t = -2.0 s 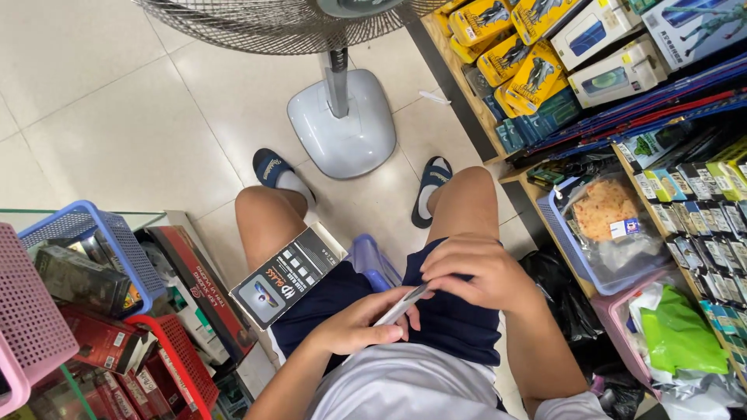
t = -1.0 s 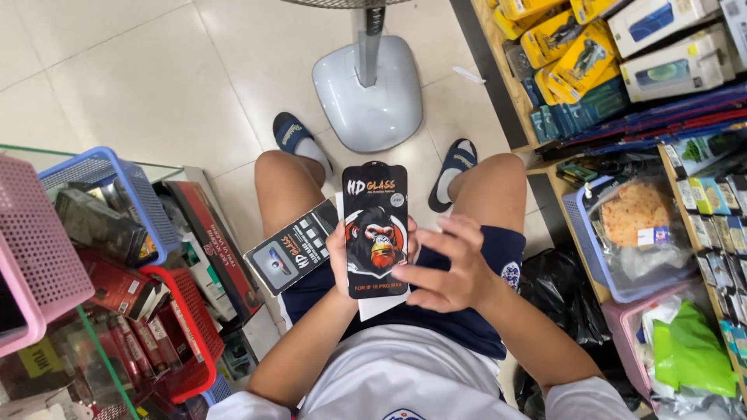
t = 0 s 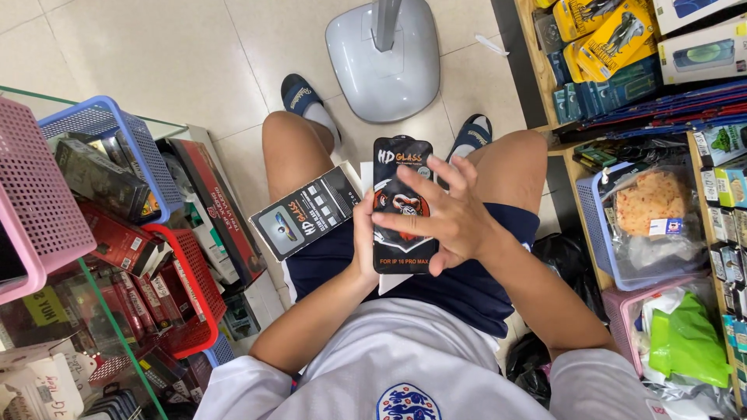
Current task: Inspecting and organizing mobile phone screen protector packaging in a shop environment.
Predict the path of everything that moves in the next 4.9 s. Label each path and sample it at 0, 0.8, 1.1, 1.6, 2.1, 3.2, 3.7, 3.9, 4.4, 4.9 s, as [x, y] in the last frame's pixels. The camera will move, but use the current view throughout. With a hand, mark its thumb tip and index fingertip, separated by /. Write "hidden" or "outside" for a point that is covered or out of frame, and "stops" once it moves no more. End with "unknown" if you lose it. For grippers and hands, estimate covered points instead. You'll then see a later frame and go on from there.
black HD Glass box: [306, 212] [306, 212] [306, 212] [306, 212] [306, 212] [294, 206] [327, 200] [321, 198] [317, 203] [318, 204]
gorilla-print screen protector: [404, 205] [428, 230] [522, 198] [515, 204] [445, 180] hidden hidden hidden hidden hidden
white paper sleeve: [389, 281] [394, 242] [403, 225] [389, 225] [401, 225] [422, 187] [411, 194] [419, 210] [429, 230] [423, 222]
left hand: [365, 191]/[404, 189] [397, 223]/[432, 228] [401, 226]/[407, 219] [385, 229]/[385, 220] [393, 218]/[393, 211] [367, 212]/[356, 167] [356, 233]/[351, 168] [353, 233]/[344, 167] [357, 239]/[343, 203] [356, 242]/[356, 179]
right hand: [431, 281]/[379, 220] [448, 219]/[444, 182] [550, 189]/[581, 165] [557, 204]/[589, 194] [463, 182]/[497, 148] [441, 196]/[446, 189] [447, 213]/[456, 199] [459, 229]/[471, 212] [469, 238]/[484, 217] [457, 231]/[460, 203]

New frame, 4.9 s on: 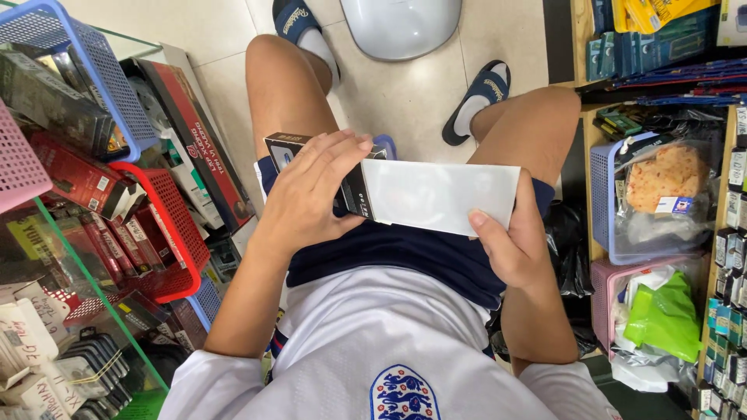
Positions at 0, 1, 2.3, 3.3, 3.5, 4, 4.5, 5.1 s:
black HD Glass box: [320, 175] [368, 196] [386, 221] [396, 211] [397, 208] [397, 203] [389, 208] [388, 203]
white paper sleeve: [439, 197] [400, 192] hidden hidden hidden hidden hidden hidden
left hand: [360, 216]/[368, 146] [390, 230]/[381, 144] [385, 271]/[409, 170] [400, 252]/[413, 182] [402, 249]/[407, 186] [405, 249]/[407, 195] [402, 256]/[401, 201] [400, 252]/[399, 163]
right hand: [478, 212]/[485, 178] [407, 278]/[421, 186] [413, 244]/[441, 231] [403, 230]/[429, 212] [408, 251]/[435, 212] [416, 242]/[423, 211] [403, 243]/[403, 215] [428, 235]/[416, 189]

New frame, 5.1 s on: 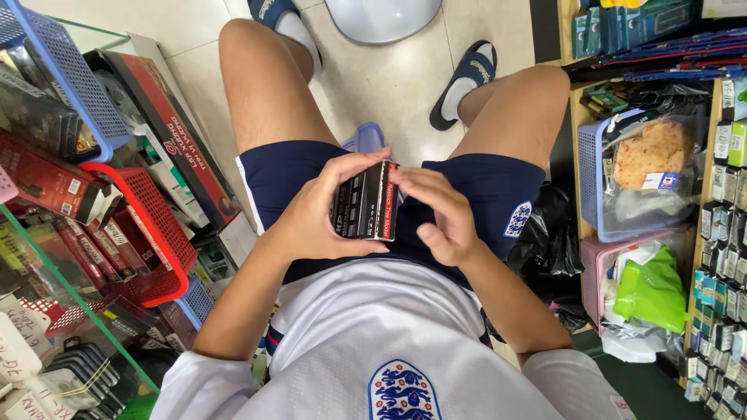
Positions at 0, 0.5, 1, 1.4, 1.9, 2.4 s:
black HD Glass box: [365, 202] [387, 216] [439, 154] [641, 183] [733, 155] [698, 144]
left hand: [384, 250]/[376, 160] [363, 145]/[395, 131] [388, 86]/[434, 80] [600, 137]/[602, 98] [627, 240]/[644, 216] [605, 222]/[621, 197]
right hand: [411, 230]/[398, 185] [418, 162]/[417, 146] [524, 219]/[505, 157] [622, 249]/[637, 211] [734, 163]/outside [702, 150]/[719, 159]

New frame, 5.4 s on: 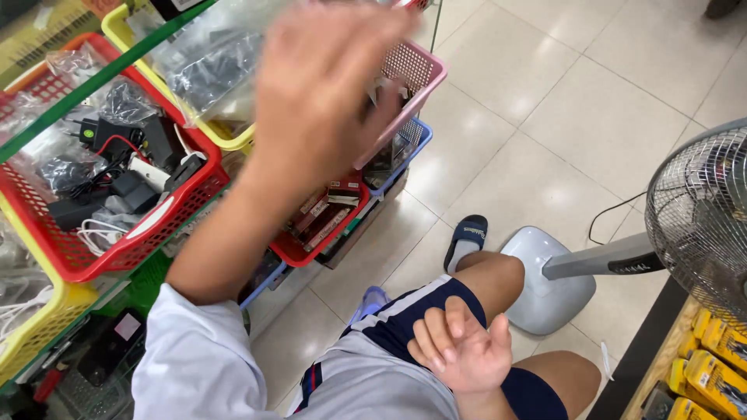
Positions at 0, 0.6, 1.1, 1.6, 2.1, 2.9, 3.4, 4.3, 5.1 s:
silver Anti-Static box: hidden hidden [440, 221] [532, 334] [535, 316] [509, 308] [518, 318] [550, 323] [545, 309]
left hand: [376, 87]/[379, 53] [98, 32]/[100, 23] [388, 170]/[410, 171] [504, 305]/[525, 292] [495, 321]/[570, 283] [477, 310]/[545, 286] [491, 324]/[554, 295] [517, 324]/[570, 285] [506, 308]/[567, 287]
right hand: [507, 318]/[461, 339] [474, 278]/[448, 285] [487, 315]/[497, 259] [567, 358]/[556, 334] [561, 347]/[572, 321] [523, 352]/[548, 316] [562, 359]/[600, 343] [575, 357]/[586, 349] [558, 347]/[581, 340]

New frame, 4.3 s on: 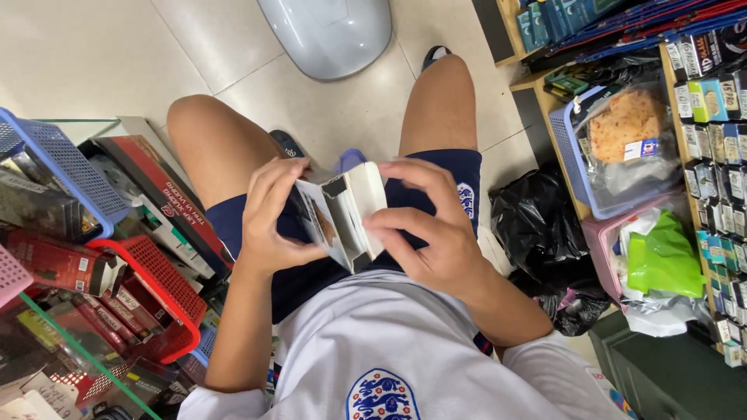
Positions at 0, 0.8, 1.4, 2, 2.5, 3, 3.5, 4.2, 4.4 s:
silver Anti-Static box: [338, 218] [332, 187] [343, 188] [341, 196] [258, 220] [242, 211] [242, 204] [230, 244] [230, 244]
white paper sleeve: hidden hidden hidden hidden [393, 172] [303, 271] [302, 273] [335, 242] [328, 260]
left hand: [336, 231]/[301, 165] [322, 219]/[307, 160] [333, 216]/[332, 159] [331, 222]/[338, 171] [272, 257]/[228, 200] [272, 232]/[237, 186] [243, 210]/[228, 181] [278, 258]/[269, 208] [336, 310]/[362, 245]
right hand: [378, 228]/[370, 217] [378, 196]/[378, 169] [390, 201]/[395, 179] [390, 209]/[394, 198] [456, 172]/[478, 147] [340, 242]/[337, 224] [328, 249]/[330, 238] [359, 226]/[357, 220] [335, 246]/[347, 224]

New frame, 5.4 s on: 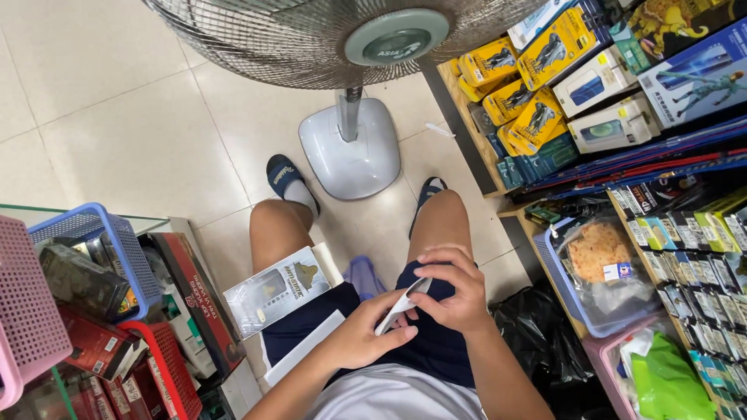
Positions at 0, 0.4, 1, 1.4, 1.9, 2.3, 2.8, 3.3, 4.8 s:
white paper sleeve: [402, 306] [405, 314] [395, 338] [383, 319] [391, 322] [351, 283] [344, 275] [305, 249] [340, 278]
plain black screen protector: hidden hidden hidden [408, 284] [405, 300] [511, 254] [374, 290] [343, 258] [372, 280]
left hand: [413, 334]/[419, 298] [408, 342]/[427, 312] [393, 345]/[425, 325] [388, 336]/[414, 308] [403, 352]/[420, 317] [369, 297]/[390, 285] [334, 298]/[401, 288] [296, 261]/[366, 242] [343, 291]/[390, 287]
right hand: [410, 294]/[421, 280] [439, 263]/[450, 252] [421, 304]/[423, 296] [413, 290]/[411, 280] [415, 301]/[408, 291] [533, 225]/[526, 214] [391, 244]/[386, 225] [356, 378]/[325, 336] [387, 261]/[357, 232]

